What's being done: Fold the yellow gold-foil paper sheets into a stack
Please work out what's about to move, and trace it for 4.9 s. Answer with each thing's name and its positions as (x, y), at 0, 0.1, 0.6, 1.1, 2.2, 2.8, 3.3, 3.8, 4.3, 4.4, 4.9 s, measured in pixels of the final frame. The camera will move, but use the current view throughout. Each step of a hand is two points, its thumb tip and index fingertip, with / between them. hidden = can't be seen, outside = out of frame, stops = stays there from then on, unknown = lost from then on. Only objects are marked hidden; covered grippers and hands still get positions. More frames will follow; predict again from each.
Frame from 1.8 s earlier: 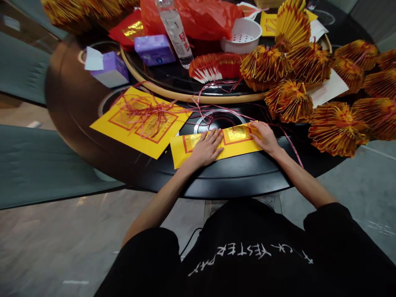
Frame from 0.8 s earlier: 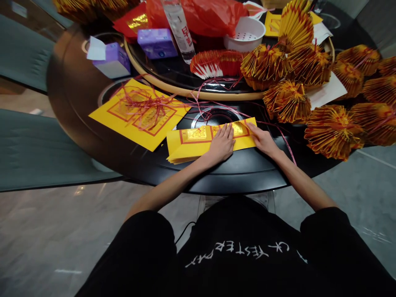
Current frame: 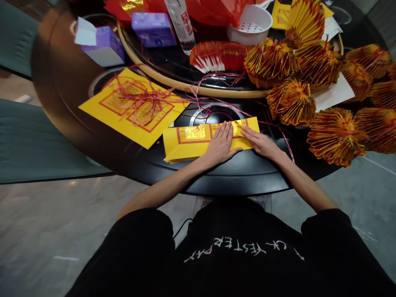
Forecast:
right hand: (250, 141)/(238, 131) (249, 139)/(242, 124) (251, 131)/(251, 115) (251, 140)/(238, 133) (251, 145)/(235, 144) (247, 150)/(235, 148) (247, 149)/(235, 148) (248, 149)/(235, 149) (243, 157)/(237, 146) (241, 159)/(240, 145) (234, 159)/(244, 142)

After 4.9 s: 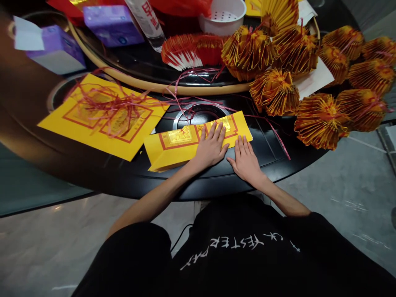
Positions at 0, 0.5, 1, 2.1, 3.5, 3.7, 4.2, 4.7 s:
left hand: (228, 144)/(226, 127) (229, 144)/(226, 127) (228, 143)/(225, 127) (225, 144)/(225, 129) (222, 145)/(224, 128) (220, 142)/(223, 127) (224, 142)/(223, 128) (225, 143)/(222, 127)
right hand: (226, 158)/(233, 139) (228, 158)/(237, 139) (230, 157)/(238, 139) (215, 157)/(220, 135) (241, 152)/(240, 137) (241, 145)/(239, 131) (239, 144)/(238, 133) (240, 141)/(238, 134)

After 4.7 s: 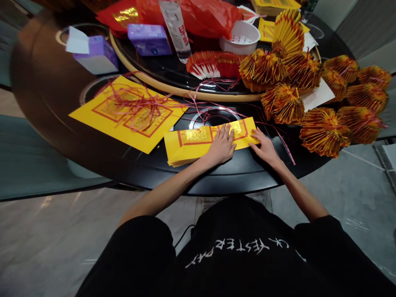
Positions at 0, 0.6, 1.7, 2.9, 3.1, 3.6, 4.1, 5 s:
folded yellow gold-foil paper stack: (212, 141) (212, 141) (218, 141) (219, 143) (220, 144) (219, 142) (218, 143) (214, 144)
left hand: (235, 145)/(233, 130) (226, 126)/(231, 127) (173, 134)/(191, 131) (195, 134)/(197, 128) (198, 134)/(201, 129) (231, 123)/(234, 120) (233, 103)/(234, 106) (217, 142)/(218, 130)
right hand: (249, 143)/(247, 137) (238, 140)/(243, 129) (189, 161)/(174, 150) (180, 168)/(172, 158) (173, 173)/(171, 158) (171, 176)/(173, 163) unknown

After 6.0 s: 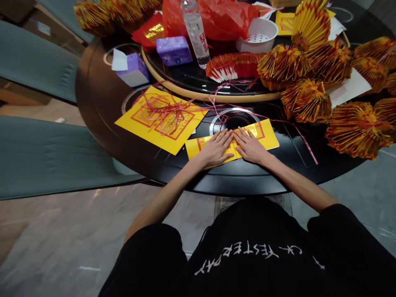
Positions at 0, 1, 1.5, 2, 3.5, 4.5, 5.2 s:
folded yellow gold-foil paper stack: (233, 144) (231, 146) (231, 145) (231, 145) (232, 144) (229, 134) (231, 138)
left hand: (233, 154)/(232, 136) (225, 168)/(220, 150) (223, 169)/(218, 150) (227, 156)/(221, 142) (227, 154)/(221, 139) (249, 131)/(248, 116) (254, 139)/(253, 126)
right hand: (235, 148)/(230, 135) (236, 150)/(226, 142) (233, 153)/(226, 141) (231, 156)/(225, 142) (230, 156)/(227, 143) (260, 125)/(262, 110) (263, 123)/(264, 114)

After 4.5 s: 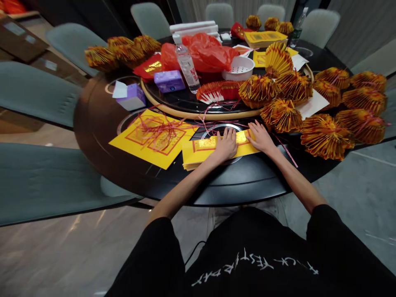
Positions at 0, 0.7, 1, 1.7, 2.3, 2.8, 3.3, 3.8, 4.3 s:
left hand: (236, 144)/(235, 131) (241, 150)/(240, 139) (249, 158)/(246, 145) (247, 156)/(242, 145) (249, 156)/(242, 144) (251, 158)/(239, 135) (247, 155)/(237, 136) (249, 158)/(243, 139) (250, 157)/(243, 139)
right hand: (246, 138)/(247, 126) (249, 136)/(249, 128) (250, 134)/(249, 129) (250, 138)/(246, 129) (255, 143)/(246, 134) (256, 149)/(242, 143) (257, 147)/(243, 143) (254, 152)/(241, 149) (253, 153)/(241, 150)

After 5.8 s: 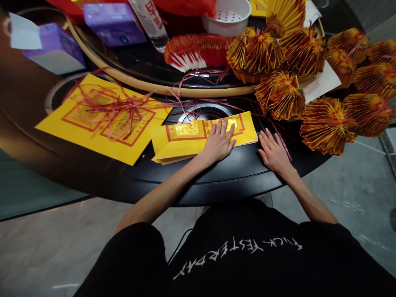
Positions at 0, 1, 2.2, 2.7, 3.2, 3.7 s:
left hand: (235, 141)/(233, 125) (234, 140)/(233, 125) (230, 140)/(225, 123) (229, 139)/(223, 123) (229, 140)/(223, 123) (203, 107)/(207, 111)
right hand: (258, 151)/(254, 136) (228, 155)/(236, 135) (244, 153)/(242, 139) (251, 135)/(254, 138) (237, 133)/(247, 135) (229, 137)/(232, 138)

